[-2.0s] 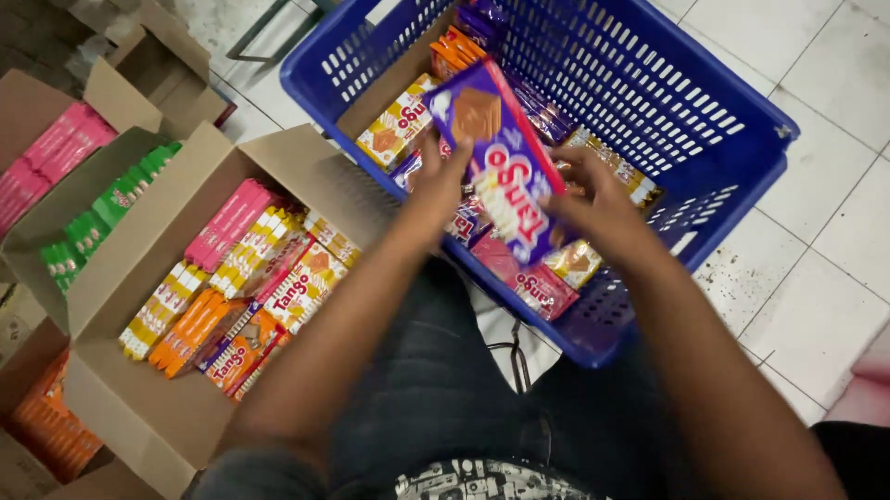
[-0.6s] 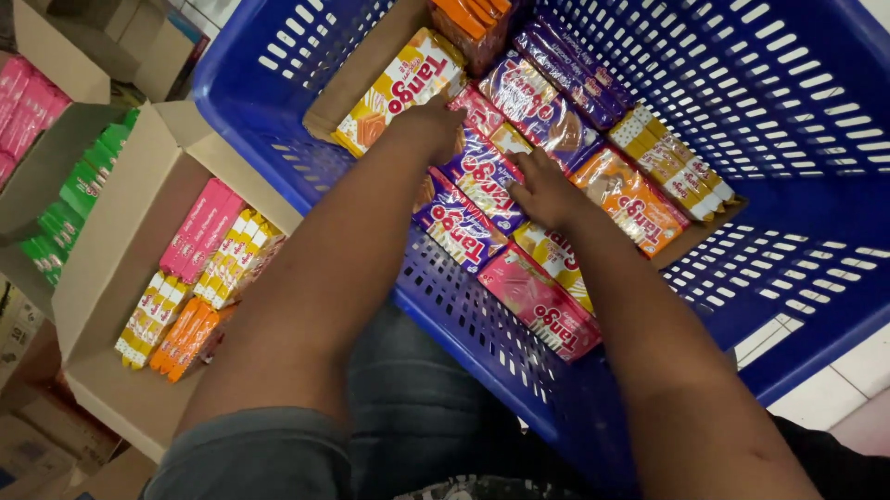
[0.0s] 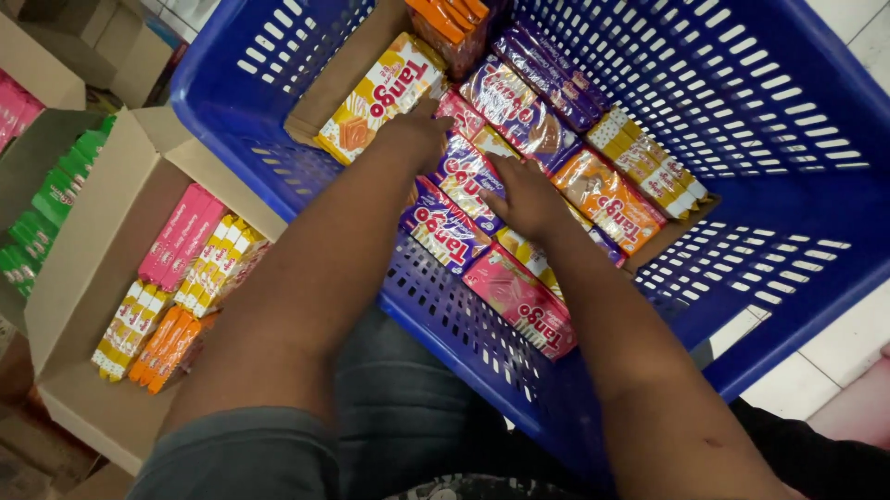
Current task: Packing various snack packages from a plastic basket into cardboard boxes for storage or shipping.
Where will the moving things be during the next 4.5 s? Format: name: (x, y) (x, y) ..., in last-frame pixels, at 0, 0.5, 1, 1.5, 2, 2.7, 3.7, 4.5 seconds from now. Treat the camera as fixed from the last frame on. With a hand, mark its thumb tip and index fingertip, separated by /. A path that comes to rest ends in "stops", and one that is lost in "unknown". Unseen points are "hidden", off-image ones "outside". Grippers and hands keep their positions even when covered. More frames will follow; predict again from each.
purple-topped bunch of Tango wafer packs: (470, 181) (457, 161) stops
bunch of yellow Tango wafer packs: (216, 264) (216, 264) (216, 264) (216, 264) (216, 264) (232, 264) (115, 394) (358, 476)
left hand: (439, 144)/(454, 123) (466, 189)/(486, 153) (277, 387)/(253, 374) (250, 392)/(258, 380) (254, 284)/(269, 283) (212, 290)/(244, 310) (168, 403)/(103, 388) (251, 470)/(258, 389)
right hand: (478, 190)/(486, 155) (496, 254)/(489, 228) (443, 389)/(425, 374) (270, 406)/(260, 405) (292, 303)/(278, 299) (275, 314)/(264, 317) (281, 304)/(271, 302) (357, 494)/(368, 398)

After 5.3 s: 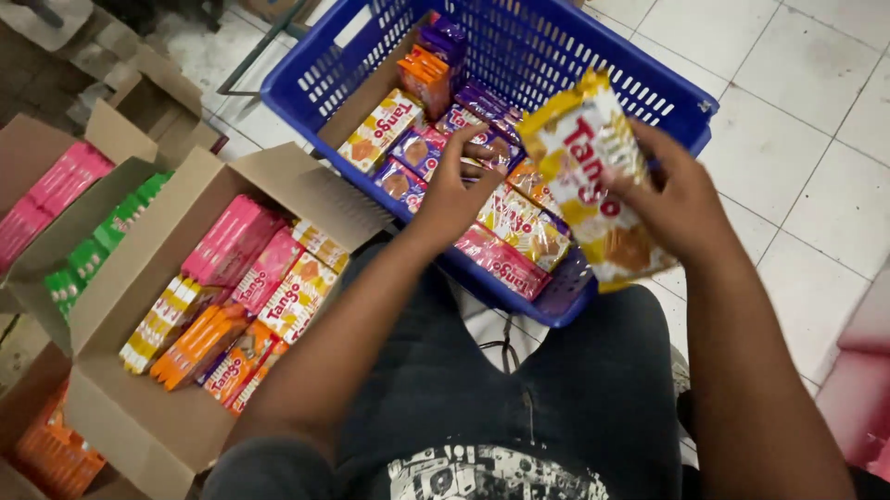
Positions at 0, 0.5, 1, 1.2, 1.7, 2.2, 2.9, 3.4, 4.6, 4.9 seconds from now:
bunch of yellow Tango wafer packs: (598, 181) (534, 165) (534, 194) (533, 199) (522, 196) (526, 197) (540, 200) (528, 193) stops
left hand: (501, 172)/(482, 128) (501, 130)/(490, 118) (505, 190)/(508, 166) (493, 191)/(506, 174) (491, 195)/(503, 185) (505, 196)/(501, 180) (511, 169)/(507, 161) (278, 338)/(275, 329) (194, 352)/(184, 344) (207, 351)/(181, 342)
right hand: (594, 175)/(615, 125) (530, 177)/(536, 148) (549, 183)/(541, 184) (549, 189)/(547, 192) (525, 180)/(510, 162) (518, 169)/(529, 171) (508, 142)/(508, 139) (397, 245)/(384, 237) (273, 314)/(262, 315) (266, 311)/(255, 305)

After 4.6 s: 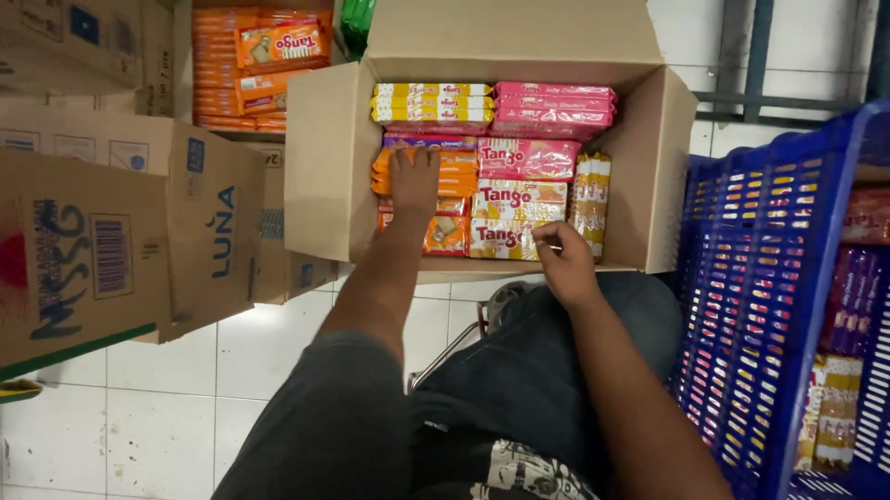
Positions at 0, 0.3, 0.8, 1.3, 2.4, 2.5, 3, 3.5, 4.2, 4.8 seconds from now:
bunch of orange Tango wafer packs: (424, 172) (486, 183) (564, 291) (719, 478) (875, 307) (849, 301) (812, 299) stops
left hand: (428, 163)/(431, 149) (488, 220)/(474, 181) (565, 300)/(558, 267) (790, 469)/(797, 400) outside (888, 276)/(863, 261) (830, 274)/(818, 251) (796, 274)/(814, 250) (802, 278)/(845, 271) outside
right hand: (542, 242)/(535, 233) (553, 245)/(552, 229) (583, 331)/(587, 281) outside/(773, 465) outside (875, 329)/(876, 323) (858, 330)/(843, 323) (840, 340)/(848, 330) (816, 339)/(832, 310) (879, 369)/(881, 346)

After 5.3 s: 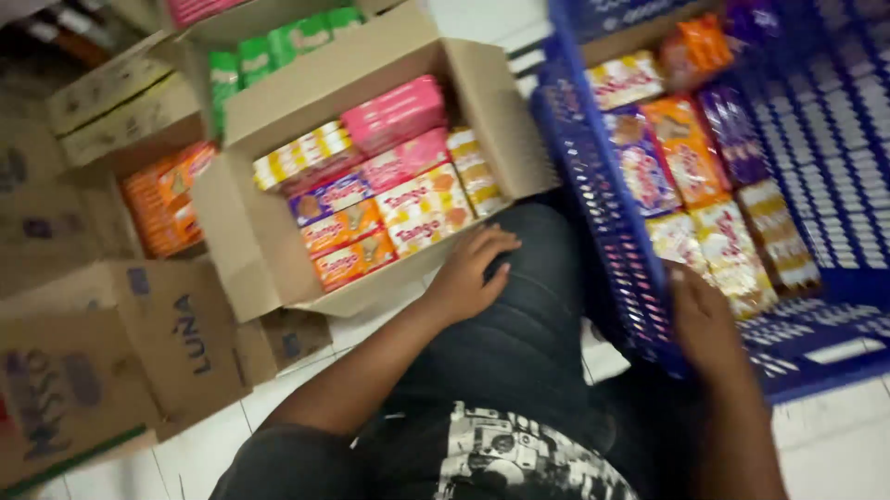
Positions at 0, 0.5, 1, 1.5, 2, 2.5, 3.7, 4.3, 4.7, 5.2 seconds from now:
bunch of yellow Tango wafer packs: (476, 172) (476, 172) (476, 172) (468, 164) (476, 176) (473, 179) (501, 270) (591, 320) (590, 374) (711, 338)
left hand: (506, 267)/(519, 246) (399, 240)/(400, 245) (486, 189)/(466, 187) (491, 191)/(449, 166) (476, 142)/(466, 128) (474, 141)/(465, 129) (410, 268)/(409, 189) (546, 268)/(537, 230) (597, 309)/(584, 279) (724, 268)/(708, 230)
right hand: (675, 268)/(657, 263) (476, 234)/(467, 226) (482, 197)/(477, 192) (507, 192)/(498, 189) (502, 186)/(494, 186) (503, 184)/(495, 183) (532, 348)/(572, 267) (614, 449)/(638, 411) (582, 453)/(639, 358) (722, 402)/(762, 334)

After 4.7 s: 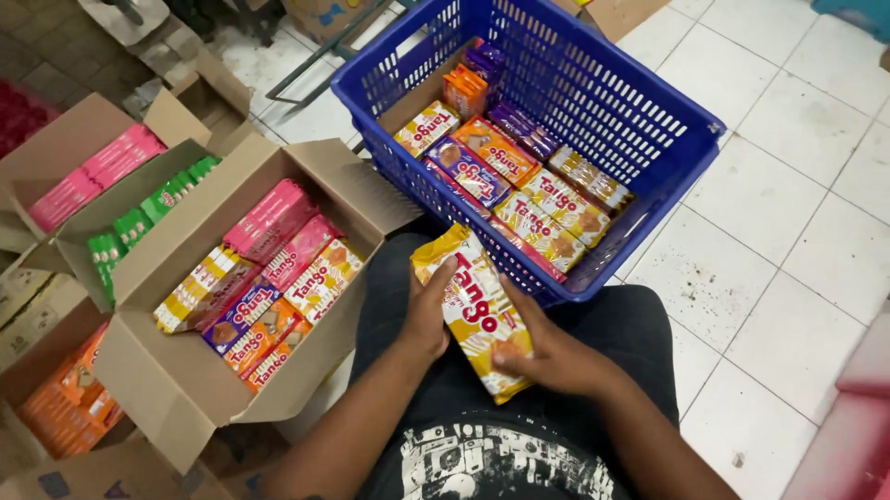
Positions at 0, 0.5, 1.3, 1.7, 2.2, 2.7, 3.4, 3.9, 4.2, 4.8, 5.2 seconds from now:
bunch of yellow Tango wafer packs: (476, 311) (541, 242) (598, 148) (605, 155) (609, 154) (613, 153) (614, 155) (614, 155) (609, 158) (594, 159) (591, 163)
left hand: (456, 262)/(443, 250) (516, 192)/(502, 177) (548, 186)/(552, 155) (555, 179)/(564, 151) (558, 171)/(573, 144) (560, 181)/(577, 149) (572, 173)/(567, 139) (565, 179)/(562, 146) (552, 186)/(551, 159) (539, 169)/(537, 162) (539, 166)/(538, 158)
right hand: (491, 368)/(498, 278) (565, 279)/(574, 225) (597, 176)/(615, 144) (599, 175)/(620, 151) (603, 177)/(620, 152) (600, 165)/(601, 140) (601, 172)/(597, 138) (601, 177)/(605, 135) (604, 165)/(608, 148) (587, 179)/(592, 154) (583, 186)/(588, 159)

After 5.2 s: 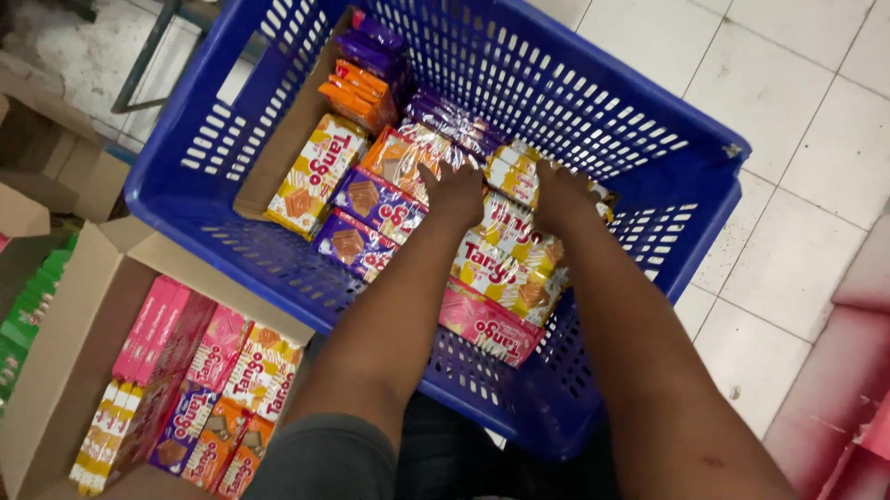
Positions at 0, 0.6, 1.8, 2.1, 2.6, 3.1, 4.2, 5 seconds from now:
bunch of yellow Tango wafer packs: (545, 185) (536, 186) (553, 180) (557, 184) (551, 184) (550, 188) (566, 195) (433, 366)
left hand: (478, 194)/(476, 176) (477, 196)/(474, 182) (496, 205)/(495, 169) (501, 208)/(503, 165) (495, 213)/(498, 177) (496, 209)/(495, 176) (480, 228)/(478, 172) outside/(246, 492)
right hand: (539, 219)/(540, 174) (530, 226)/(539, 178) (552, 176)/(553, 153) (542, 187)/(550, 167) (518, 218)/(548, 159) (525, 227)/(550, 171) (504, 219)/(500, 154) (358, 442)/(341, 452)

